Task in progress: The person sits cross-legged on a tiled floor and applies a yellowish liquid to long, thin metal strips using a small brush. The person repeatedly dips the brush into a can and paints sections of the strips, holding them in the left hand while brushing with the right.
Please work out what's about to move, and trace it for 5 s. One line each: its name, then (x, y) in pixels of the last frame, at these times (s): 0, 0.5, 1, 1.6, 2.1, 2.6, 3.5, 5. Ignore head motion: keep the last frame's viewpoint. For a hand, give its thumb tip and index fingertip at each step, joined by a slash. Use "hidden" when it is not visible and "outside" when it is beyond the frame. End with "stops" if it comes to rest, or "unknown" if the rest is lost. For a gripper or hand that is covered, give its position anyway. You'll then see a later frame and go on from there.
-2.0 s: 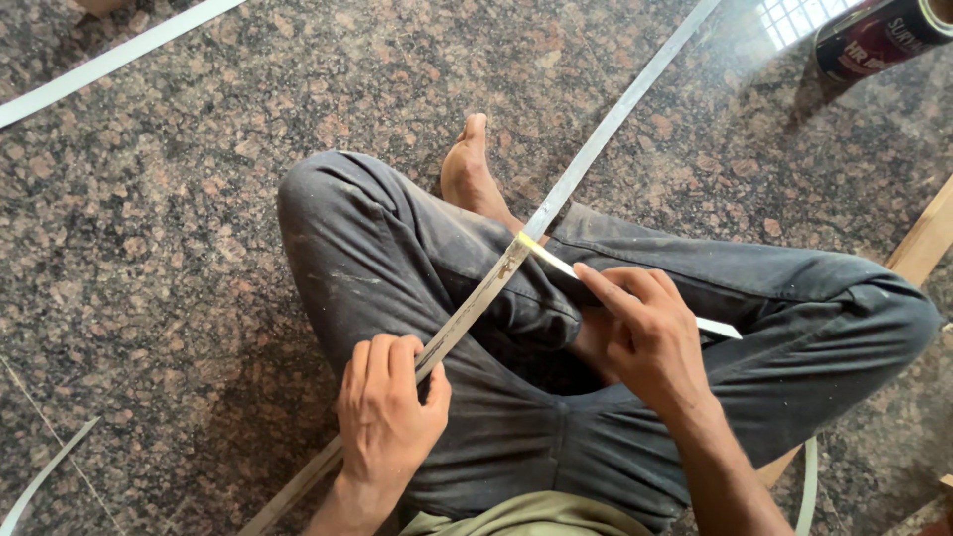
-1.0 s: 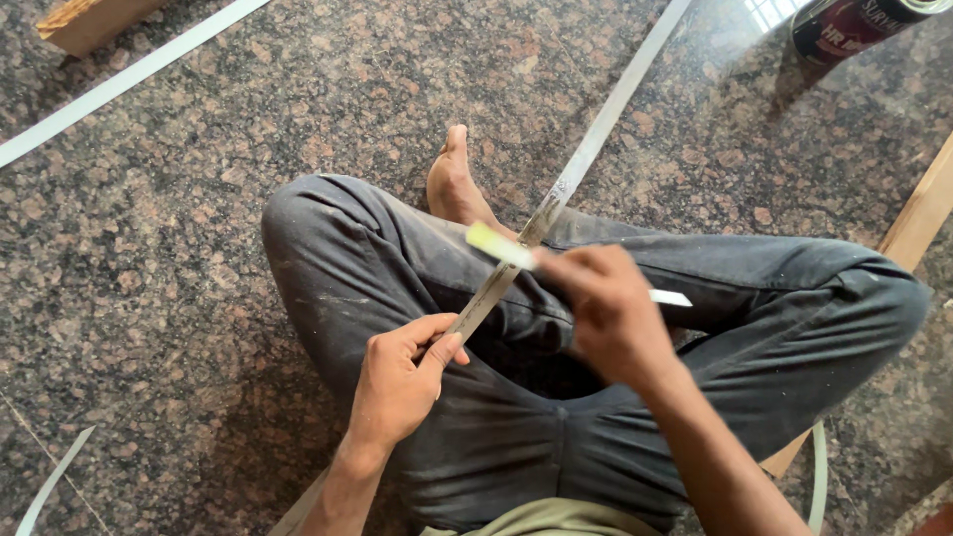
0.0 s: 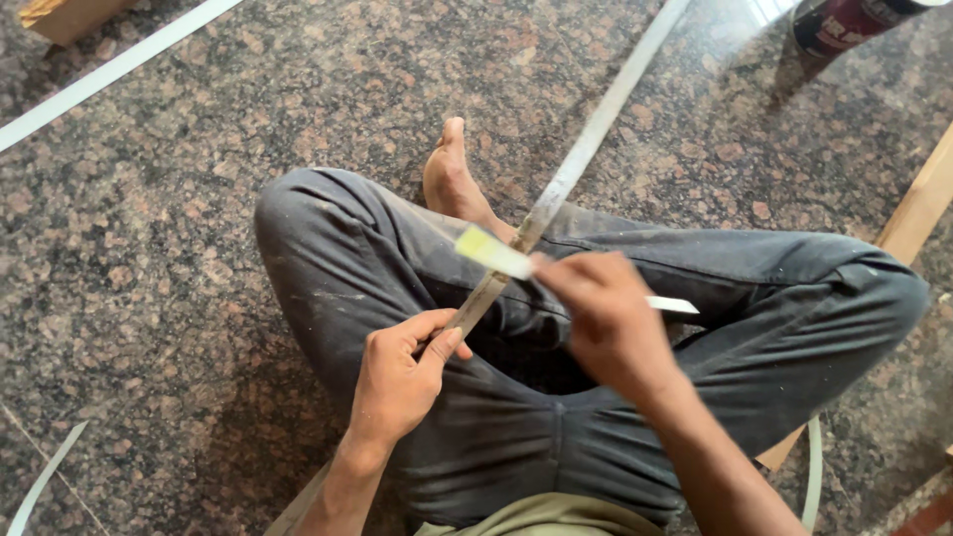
long thin grey strip: (539, 219) (533, 223) (531, 223) (534, 221) (548, 209) (628, 308) (564, 208) (601, 177)
short flat glue applicator strip: (569, 280) (566, 327) (578, 283) (614, 255) (612, 230) (736, 312) (644, 287) (699, 263)
left hand: (456, 327)/(463, 314) (453, 334)/(461, 317) (449, 353)/(452, 348) (450, 359)/(451, 348) (453, 366)/(455, 344) (545, 410)/(545, 403) (467, 347)/(478, 342) (505, 291)/(495, 263)
right hand: (579, 303)/(536, 267) (573, 354)/(529, 307) (577, 314)/(537, 262) (612, 264)/(597, 223) (602, 229)/(583, 216) (761, 327)/(754, 316) (639, 291)/(630, 258) (685, 264)/(679, 227)

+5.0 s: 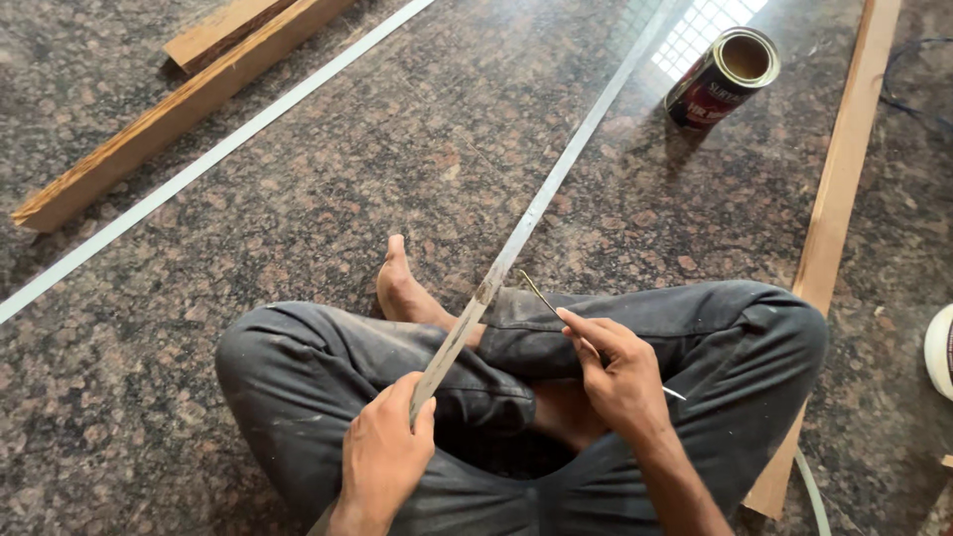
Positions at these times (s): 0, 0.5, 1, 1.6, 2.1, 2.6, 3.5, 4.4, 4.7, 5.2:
long thin grey strip: (493, 280) (485, 275) (478, 291) (479, 293) (479, 286) (478, 291) (471, 286) (472, 288) (465, 300) (465, 281)
short flat glue applicator strip: (587, 337) (575, 338) (570, 340) (548, 338) (525, 327) (528, 347) (523, 348) (514, 369) (491, 354) (514, 361)
left hand: (430, 399)/(419, 375) (410, 405)/(412, 386) (407, 407)/(412, 390) (408, 398)/(416, 385) (409, 398)/(420, 383) (408, 398)/(421, 386) (403, 395)/(416, 381) (412, 386)/(422, 371) (422, 383)/(427, 371) (410, 380)/(413, 367)
right hand: (576, 340)/(561, 310) (563, 337)/(549, 307) (554, 334)/(541, 304) (532, 348)/(499, 322) (529, 336)/(494, 309) (526, 365)/(483, 336) (517, 357)/(491, 325) (509, 384)/(472, 352) (492, 360)/(458, 332) (531, 371)/(498, 339)

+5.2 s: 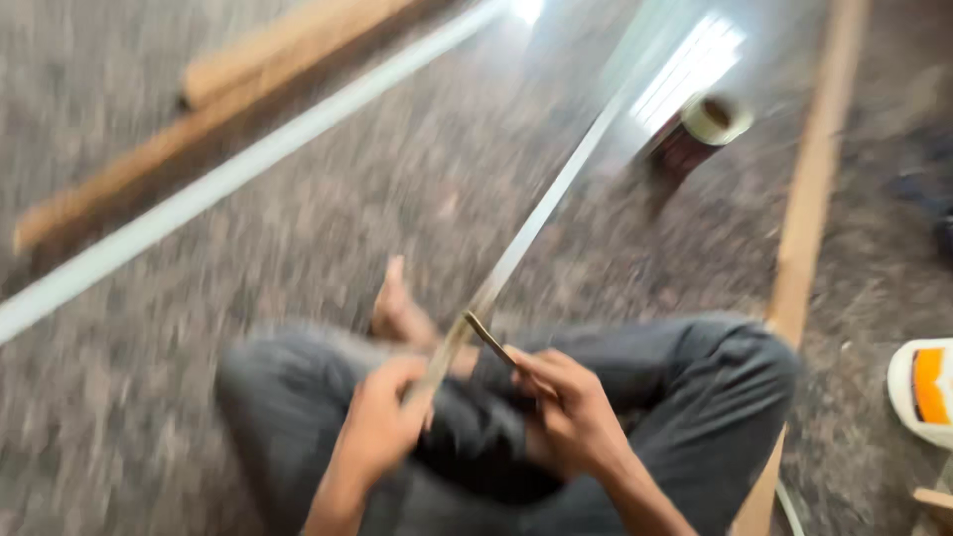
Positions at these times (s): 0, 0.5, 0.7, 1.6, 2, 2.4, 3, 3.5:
long thin grey strip: (485, 296) (507, 251) (491, 253) (482, 245) (486, 247) stops
short flat glue applicator strip: (530, 377) (796, 236) (837, 174) (792, 139) (794, 163) (791, 147) (762, 183) (757, 184)
left hand: (427, 389)/(431, 377) (424, 363)/(421, 325) (412, 355)/(408, 317) (390, 390)/(395, 355) (387, 386)/(393, 352) (385, 380)/(390, 345) (396, 375)/(394, 337) (397, 375)/(395, 333)
right hand: (546, 388)/(516, 354) (807, 239)/(786, 244) (846, 171)/(830, 169) (787, 139)/(779, 134) (783, 168)/(782, 158) (779, 141)/(773, 139) (762, 177)/(757, 178) (759, 174)/(748, 176)

